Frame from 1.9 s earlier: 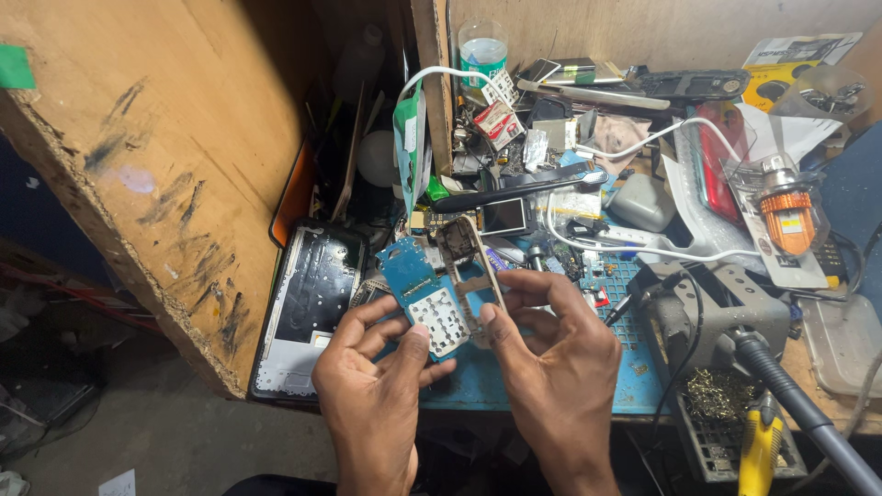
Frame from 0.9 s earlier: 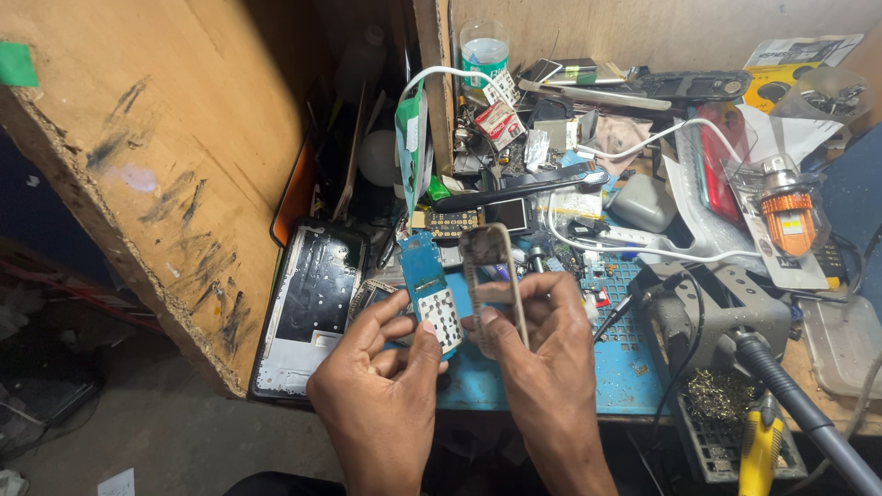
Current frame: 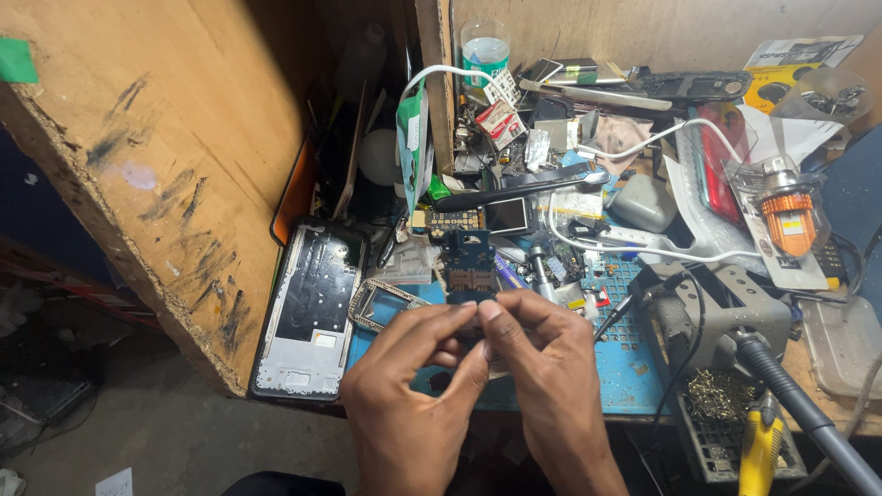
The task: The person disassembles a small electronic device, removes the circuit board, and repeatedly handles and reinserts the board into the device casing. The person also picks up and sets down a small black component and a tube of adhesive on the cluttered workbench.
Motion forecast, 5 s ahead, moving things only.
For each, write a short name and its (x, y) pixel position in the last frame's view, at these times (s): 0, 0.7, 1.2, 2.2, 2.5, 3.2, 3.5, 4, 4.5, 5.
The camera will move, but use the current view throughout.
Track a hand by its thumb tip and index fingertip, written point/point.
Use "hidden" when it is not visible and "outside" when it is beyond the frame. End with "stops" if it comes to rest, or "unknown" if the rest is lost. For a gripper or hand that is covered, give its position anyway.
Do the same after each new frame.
blue circuit board: (470, 282) (466, 299) (477, 292) (448, 312) (450, 310) (447, 311) (437, 309) (432, 312) (429, 316) (439, 312)
beige phone casing: (473, 355) (440, 317) (429, 320) (446, 317) (447, 316) (446, 317) (437, 313) (430, 314) (428, 319) (437, 316)
left hand: (486, 353)/(471, 307) (421, 309)/(446, 304) (391, 301)/(423, 293) (423, 306)/(444, 290) (429, 306)/(440, 283) (437, 313)/(438, 281) (421, 307)/(422, 273) (424, 305)/(427, 281) (422, 306)/(422, 282) (398, 294)/(434, 273)
right hand: (488, 307)/(474, 315) (483, 309)/(457, 320) (494, 312)/(478, 299) (468, 322)/(478, 311) (470, 322)/(481, 310) (468, 320)/(479, 311) (477, 317)/(479, 304) (463, 338)/(471, 319) (456, 339)/(460, 314) (464, 332)/(458, 319)

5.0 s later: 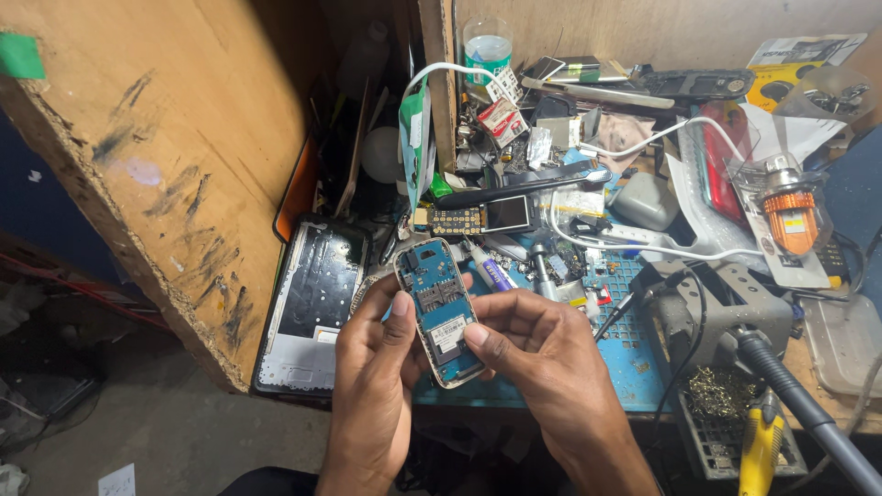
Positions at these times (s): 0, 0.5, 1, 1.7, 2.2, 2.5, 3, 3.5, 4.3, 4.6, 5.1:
blue circuit board: (441, 310) (456, 298) (465, 290) (466, 287) (468, 286) (467, 281) (458, 284) (452, 291) (427, 286) (431, 285) (435, 284)
beige phone casing: (440, 314) (455, 300) (464, 293) (464, 290) (466, 288) (466, 284) (457, 288) (452, 296) (424, 289) (428, 287) (434, 287)
small black component: hidden (442, 378) (442, 378) (439, 376) (437, 374) (419, 321) (454, 303) (473, 307) (490, 309) stops
left hand: (401, 291)/(437, 271) (394, 295)/(401, 276) (446, 384)/(445, 346) (425, 389)/(444, 356) (432, 389)/(430, 358) (426, 337)/(415, 316) (455, 309)/(450, 294) (468, 313)/(467, 301) (425, 303)/(398, 281) (432, 304)/(393, 277) (433, 306)/(401, 276)
right hand: (466, 330)/(460, 317) (486, 322)/(495, 298) (491, 315)/(494, 291) (494, 312)/(498, 287) (496, 318)/(502, 286) (492, 319)/(495, 304) (488, 324)/(485, 307) (478, 321)/(478, 304) (500, 315)/(494, 295) (496, 317)/(491, 300) (500, 318)/(491, 304)

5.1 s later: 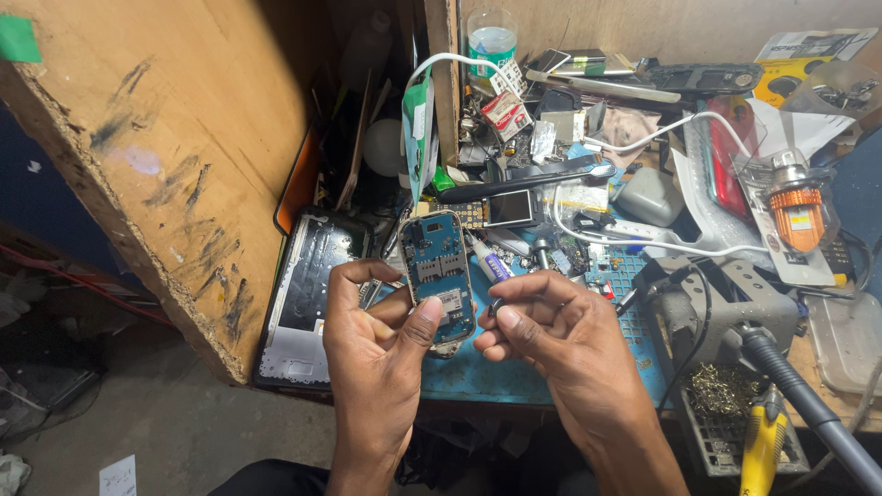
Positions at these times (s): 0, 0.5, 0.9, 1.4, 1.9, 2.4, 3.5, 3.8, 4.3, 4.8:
blue circuit board: (438, 277) (438, 278) (443, 279) (453, 285) (496, 315) (494, 318) (497, 320) (490, 315) (494, 319) (500, 324)
beige phone casing: (437, 280) (437, 281) (440, 282) (452, 289) (495, 318) (493, 321) (495, 323) (488, 317) (492, 322) (499, 326)
small black component: (496, 307) (495, 307) (475, 323) (495, 299) (536, 273) (523, 280) (532, 274) (529, 270) (521, 276) (523, 274)
left hand: (436, 299)/(403, 269) (436, 300)/(401, 271) (441, 302)/(408, 269) (454, 308)/(431, 264) (488, 333)/(479, 272) (490, 335)/(481, 275) (489, 338)/(483, 280) (484, 330)/(475, 275) (488, 336)/(482, 276) (493, 341)/(486, 282)
right hand: (503, 312)/(495, 298) (503, 310)/(502, 299) (481, 335)/(489, 307) (501, 313)/(501, 295) (541, 287)/(542, 264) (534, 290)/(528, 266) (532, 285)/(539, 268) (532, 286)/(539, 257) (526, 287)/(528, 261) (529, 290)/(529, 264)

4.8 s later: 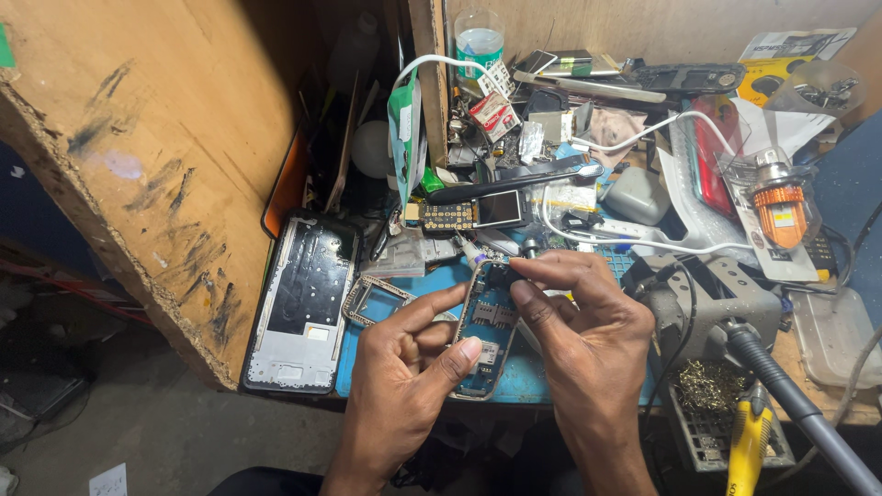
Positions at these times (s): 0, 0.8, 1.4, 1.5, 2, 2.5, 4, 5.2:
blue circuit board: (488, 325) (475, 315) (469, 314) (469, 314) (467, 314) (473, 315) (435, 287) (433, 285)
beige phone casing: (487, 328) (474, 317) (468, 317) (468, 317) (465, 316) (472, 318) (434, 291) (427, 289)
small black component: (509, 276) (510, 273) (491, 283) (490, 284) (489, 285) (500, 282) (473, 316) (444, 335)
left hand: (480, 343)/(473, 284) (467, 334)/(456, 277) (464, 332)/(454, 274) (461, 331)/(452, 273) (461, 328)/(447, 272) (468, 329)/(454, 273) (429, 308)/(410, 258) (424, 303)/(410, 262)
right hand: (515, 291)/(515, 266) (512, 292)/(522, 280) (499, 296)/(504, 272) (498, 296)/(503, 270) (489, 303)/(494, 274) (509, 287)/(503, 275) (483, 322)/(479, 301) (459, 336)/(458, 325)

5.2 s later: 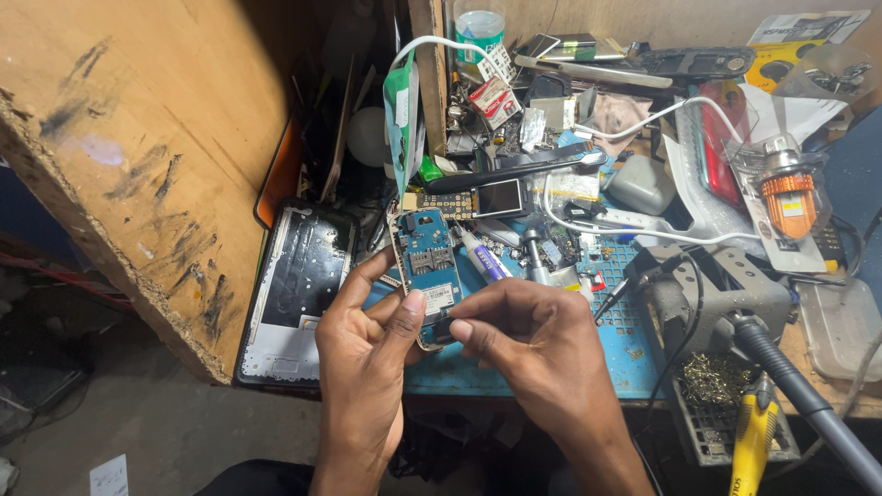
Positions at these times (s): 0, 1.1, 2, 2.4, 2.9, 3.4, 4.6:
blue circuit board: (431, 276) (424, 270) (410, 272) (432, 269) (422, 270) stops
beige phone casing: (425, 280) (417, 277) (405, 276) (402, 276) (399, 279) (391, 279) (392, 277)
left hand: (421, 294)/(408, 252) (418, 291)/(409, 261) (405, 288)/(396, 257) (407, 290)/(397, 260) (421, 301)/(385, 261) (418, 298)/(375, 260) (417, 295)/(374, 258)
right hand: (457, 327)/(457, 317) (442, 331)/(445, 316) (432, 332)/(450, 324) (448, 329)/(454, 316) (446, 326)/(444, 318) (451, 321)/(450, 307) (466, 317)/(460, 313)

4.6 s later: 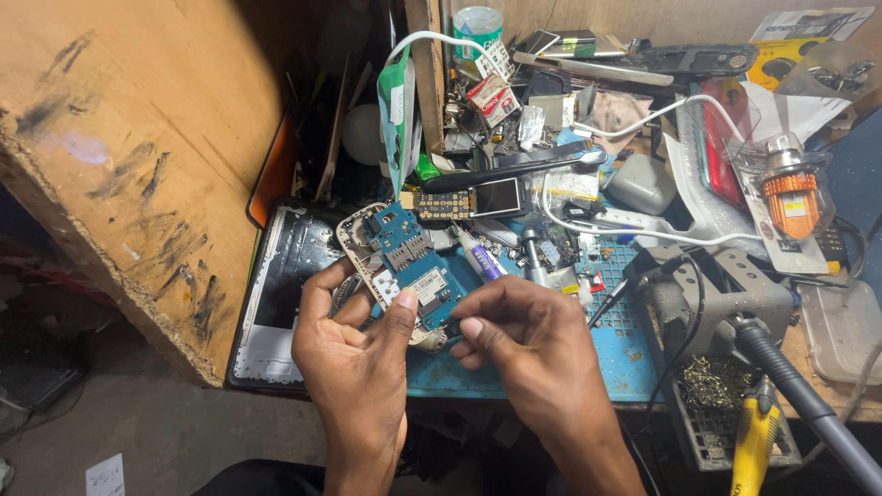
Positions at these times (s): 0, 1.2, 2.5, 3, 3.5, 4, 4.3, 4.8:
blue circuit board: (415, 265) (415, 254) (416, 239) (376, 245) (391, 245) (383, 248) (379, 251) (447, 258)
beige phone casing: (387, 277) (384, 267) (384, 245) (352, 255) (364, 253) (356, 255) (353, 260) (424, 278)
small black component: (453, 328) (441, 318) (488, 274) (454, 316) hidden hidden hidden hidden
left hand: (412, 295)/(368, 258) (417, 285)/(336, 247) (421, 271)/(392, 221) (386, 271)/(352, 228) (397, 270)/(341, 221) (387, 278)/(319, 225) (385, 281)/(318, 230) (437, 298)/(409, 248)
right hand: (462, 317)/(457, 313) (445, 329)/(443, 308) (497, 289)/(489, 265) (463, 324)/(451, 304) (523, 275)/(527, 249) (462, 327)/(459, 304) (469, 324)/(459, 311) (462, 300)/(485, 243)

